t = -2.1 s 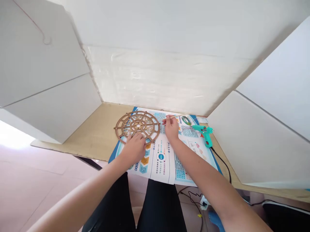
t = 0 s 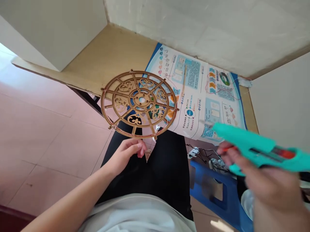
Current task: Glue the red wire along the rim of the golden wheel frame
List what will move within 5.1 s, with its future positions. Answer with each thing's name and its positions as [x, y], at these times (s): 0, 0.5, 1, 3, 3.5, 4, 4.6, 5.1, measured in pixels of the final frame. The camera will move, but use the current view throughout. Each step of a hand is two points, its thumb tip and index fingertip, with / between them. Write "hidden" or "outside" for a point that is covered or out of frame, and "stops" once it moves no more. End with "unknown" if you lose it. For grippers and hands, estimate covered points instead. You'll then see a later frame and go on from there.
teal hot glue gun: hidden [187, 165] [191, 175] [205, 162] [258, 94] [244, 99] [247, 102] [247, 102]
left hand: [143, 143]/[145, 151] [151, 132]/[151, 145] [155, 135]/[155, 148] [152, 133]/[152, 147] [154, 131]/[151, 146] [155, 131]/[151, 143] [153, 128]/[149, 143] [151, 126]/[150, 140]

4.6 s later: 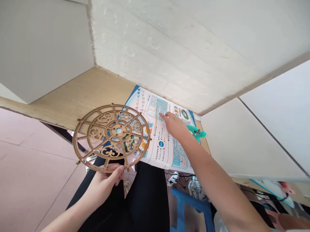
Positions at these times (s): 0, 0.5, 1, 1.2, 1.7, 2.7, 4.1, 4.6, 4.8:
golden wheel frame: [115, 134] [115, 133] [112, 136] [112, 139] stops
thin wooden stick: hidden hidden [177, 177] [178, 181] [176, 182] [172, 170] [170, 160] [170, 170] [170, 169]
left hand: [125, 163]/[120, 180] [123, 160]/[121, 176] [125, 164]/[125, 178] stops
right hand: [162, 121]/[162, 115] [162, 113]/[160, 114] [147, 173]/[146, 171] [146, 173]/[144, 171] [144, 173]/[142, 170] [148, 165]/[143, 166] [144, 159]/[143, 161] [142, 167]/[139, 166] [143, 166]/[140, 165]

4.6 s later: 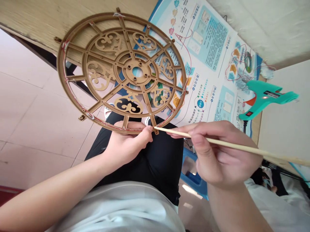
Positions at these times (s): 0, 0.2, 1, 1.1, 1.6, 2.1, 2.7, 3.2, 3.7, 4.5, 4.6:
golden wheel frame: [131, 73] [131, 73] [131, 72] [131, 72] [131, 73] [131, 74] [132, 71] [137, 76] [141, 77] stops
thin wooden stick: [232, 146] [231, 145] [226, 133] [226, 134] [221, 128] [224, 138] [241, 179] hidden [211, 204] [183, 187] [175, 168]
left hand: [151, 127]/[151, 141] [151, 126]/[150, 141] [151, 127]/[151, 143] [151, 126]/[151, 142] [151, 127]/[150, 141] [151, 128]/[151, 142] [150, 132]/[151, 144] [151, 122]/[150, 129] [169, 175]/[163, 168] [145, 178]/[142, 167] [143, 168]/[141, 157]
right hand: [188, 135]/[185, 134] [187, 134]/[185, 132] [194, 127]/[191, 126] [195, 128]/[193, 128] [193, 123]/[190, 124] [187, 130]/[183, 132] [175, 148]/[172, 151] unknown

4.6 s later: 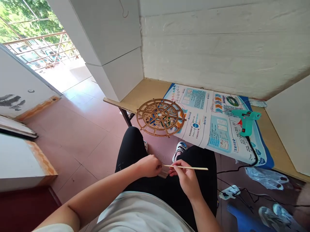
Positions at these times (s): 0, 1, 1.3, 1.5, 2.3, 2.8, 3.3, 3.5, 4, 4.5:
thin wooden stick: [186, 167] [172, 154] [171, 154] [171, 154] [170, 155] [171, 156] [163, 152] [160, 148] [164, 148] [180, 154]
left hand: [165, 172]/[163, 166] [160, 161]/[160, 160] [158, 159]/[157, 157] [158, 159]/[157, 157] [157, 162]/[156, 159] [157, 161]/[157, 159] [153, 155]/[154, 156] [147, 150]/[146, 151] [147, 151]/[147, 151] [157, 155]/[153, 156]
right hand: [172, 162]/[171, 165] [167, 153]/[165, 154] [164, 153]/[162, 154] [164, 154]/[162, 154] [162, 156]/[160, 156] [163, 156]/[161, 157] [164, 150]/[162, 153] [160, 148]/[159, 149] [162, 150]/[160, 148] [171, 154]/[167, 153]

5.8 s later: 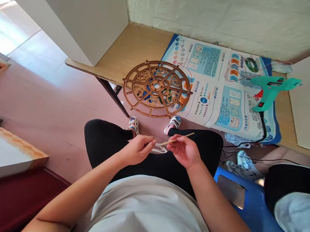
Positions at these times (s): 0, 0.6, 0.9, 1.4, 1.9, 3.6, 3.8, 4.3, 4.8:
golden wheel frame: [157, 88] [157, 88] [157, 88] [157, 88] [157, 88] [163, 89] stops
thin wooden stick: [177, 139] [181, 137] [182, 138] [176, 140] [170, 144] hidden [167, 138] [167, 139] [169, 140]
left hand: [161, 143]/[150, 151] [155, 141]/[156, 143] [153, 143]/[154, 147] [153, 154]/[154, 157] [151, 138]/[149, 137] [136, 104]/[131, 112] [136, 105]/[132, 112] [135, 102]/[131, 104] [135, 102]/[132, 102]
right hand: [175, 133]/[171, 140] [175, 137]/[171, 137] [174, 138]/[171, 138] [170, 137]/[166, 143] [166, 144]/[162, 146] unknown

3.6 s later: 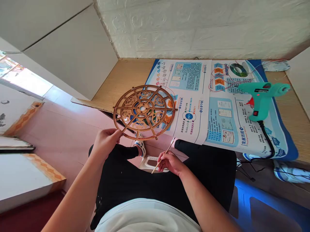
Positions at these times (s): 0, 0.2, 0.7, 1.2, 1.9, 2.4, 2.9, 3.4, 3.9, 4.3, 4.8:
golden wheel frame: [144, 111] [144, 112] [144, 112] [144, 114] [144, 110] [142, 110] [128, 111] [127, 111] [127, 111] [127, 112] [129, 111]
thin wooden stick: hidden [163, 156] [163, 157] [165, 159] [168, 159] [179, 154] [176, 150] [172, 160] [152, 161] [209, 133] [204, 121]
left hand: [122, 128]/[119, 137] [122, 129]/[119, 137] [122, 127]/[120, 128] [120, 127]/[120, 126] [126, 138]/[133, 140] [143, 134]/[149, 136] [120, 136]/[126, 136] [129, 132]/[135, 133] [130, 131]/[135, 134] [126, 134]/[131, 135] [130, 129]/[135, 130]

